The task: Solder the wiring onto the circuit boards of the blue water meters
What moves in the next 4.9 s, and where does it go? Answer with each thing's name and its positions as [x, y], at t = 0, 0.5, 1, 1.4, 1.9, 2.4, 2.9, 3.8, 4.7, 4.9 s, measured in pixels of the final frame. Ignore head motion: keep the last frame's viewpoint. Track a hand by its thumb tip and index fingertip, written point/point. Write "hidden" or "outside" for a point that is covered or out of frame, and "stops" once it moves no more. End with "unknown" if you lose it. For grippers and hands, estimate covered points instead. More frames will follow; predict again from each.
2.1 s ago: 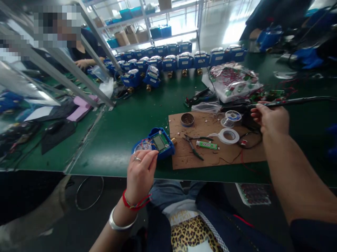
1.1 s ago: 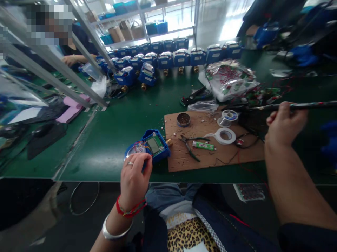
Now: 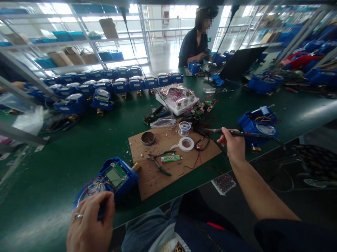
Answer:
black soldering iron: [231, 132] [234, 135] [233, 141] [226, 137] [163, 169] [155, 159] [156, 156] stops
right hand: [223, 130]/[224, 133] [229, 130]/[228, 135] [221, 138]/[226, 136] [219, 134]/[219, 137] [147, 176]/[151, 172] [136, 170]/[143, 168] [135, 168]/[142, 167] [137, 164]/[144, 164] stops

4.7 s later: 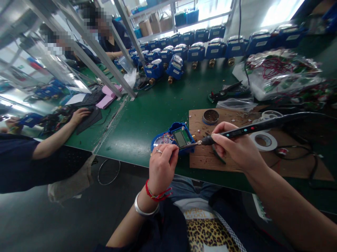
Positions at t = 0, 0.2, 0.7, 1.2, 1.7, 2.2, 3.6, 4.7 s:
black soldering iron: [237, 132] [238, 134] [239, 152] [240, 163] [238, 163] [239, 156] [240, 153] [231, 131]
right hand: [210, 136]/[215, 138] [210, 136]/[215, 138] [208, 149]/[213, 148] [211, 156]/[217, 155] [211, 156]/[216, 155] [210, 151]/[215, 150] [211, 149]/[216, 150] [208, 134]/[212, 137]

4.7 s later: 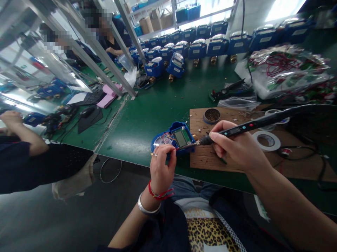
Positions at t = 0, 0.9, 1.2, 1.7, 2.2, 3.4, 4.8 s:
black soldering iron: [233, 131] [223, 121] [226, 121] [226, 121] [229, 122] [229, 128] [240, 125]
right hand: [208, 134]/[213, 137] [205, 128]/[212, 133] [206, 126]/[211, 131] [206, 127]/[209, 131] [209, 126]/[213, 131] [208, 130]/[210, 135] [215, 127]/[217, 132]

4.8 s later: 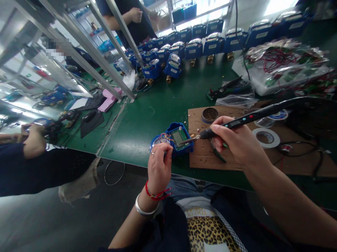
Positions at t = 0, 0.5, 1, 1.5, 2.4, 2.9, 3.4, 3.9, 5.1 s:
black soldering iron: [232, 125] [241, 128] [230, 134] [253, 130] outside outside outside stops
spool of solder wire: [273, 118] [273, 118] [273, 118] [273, 118] [273, 118] [273, 118] [267, 117] [256, 120] [242, 142]
left hand: [170, 151]/[172, 151] [168, 161]/[170, 160] [181, 175]/[183, 174] [181, 175]/[184, 174] [187, 175]/[188, 174] [184, 177]/[185, 178] [180, 174]/[184, 175] [185, 176]/[189, 174] [197, 190]/[200, 195]
right hand: [210, 127]/[213, 132] [218, 128]/[222, 133] [205, 136]/[210, 138] [227, 128]/[230, 132] outside [316, 111]/[315, 115] [267, 119]/[268, 104] [257, 124]/[255, 110] [246, 137]/[241, 128]

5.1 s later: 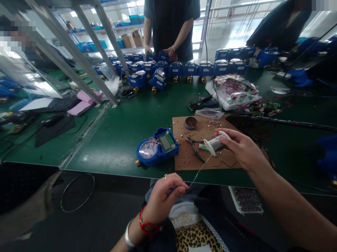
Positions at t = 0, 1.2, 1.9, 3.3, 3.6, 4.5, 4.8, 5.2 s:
black soldering iron: [274, 121] [274, 121] [274, 121] hidden [229, 135] [217, 143] stops
spool of solder wire: [216, 143] [185, 161] stops
left hand: [184, 186]/[187, 191] [172, 173]/[175, 174] [159, 160]/[160, 162] [157, 155]/[159, 156] [158, 155]/[160, 156] [161, 155]/[163, 155] stops
right hand: [219, 138]/[215, 133] [174, 170]/[176, 172] [190, 154]/[191, 157] unknown

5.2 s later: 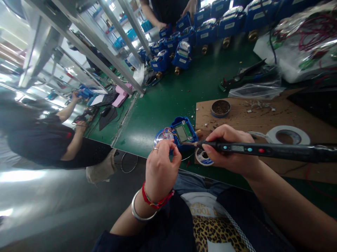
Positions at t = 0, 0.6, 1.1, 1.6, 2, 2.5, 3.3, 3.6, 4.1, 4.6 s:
black soldering iron: [243, 148] [243, 148] [254, 139] [232, 148] [223, 152] [220, 151] [222, 151] [227, 151] [225, 151] [232, 146]
right hand: [204, 146]/[211, 144] [204, 145]/[210, 145] [212, 138]/[219, 139] [207, 142]/[211, 140] [206, 145]/[208, 143] [205, 146]/[207, 144] [207, 146]/[208, 144] [209, 145]/[210, 143] [206, 146]/[207, 144] [208, 144]/[212, 142]

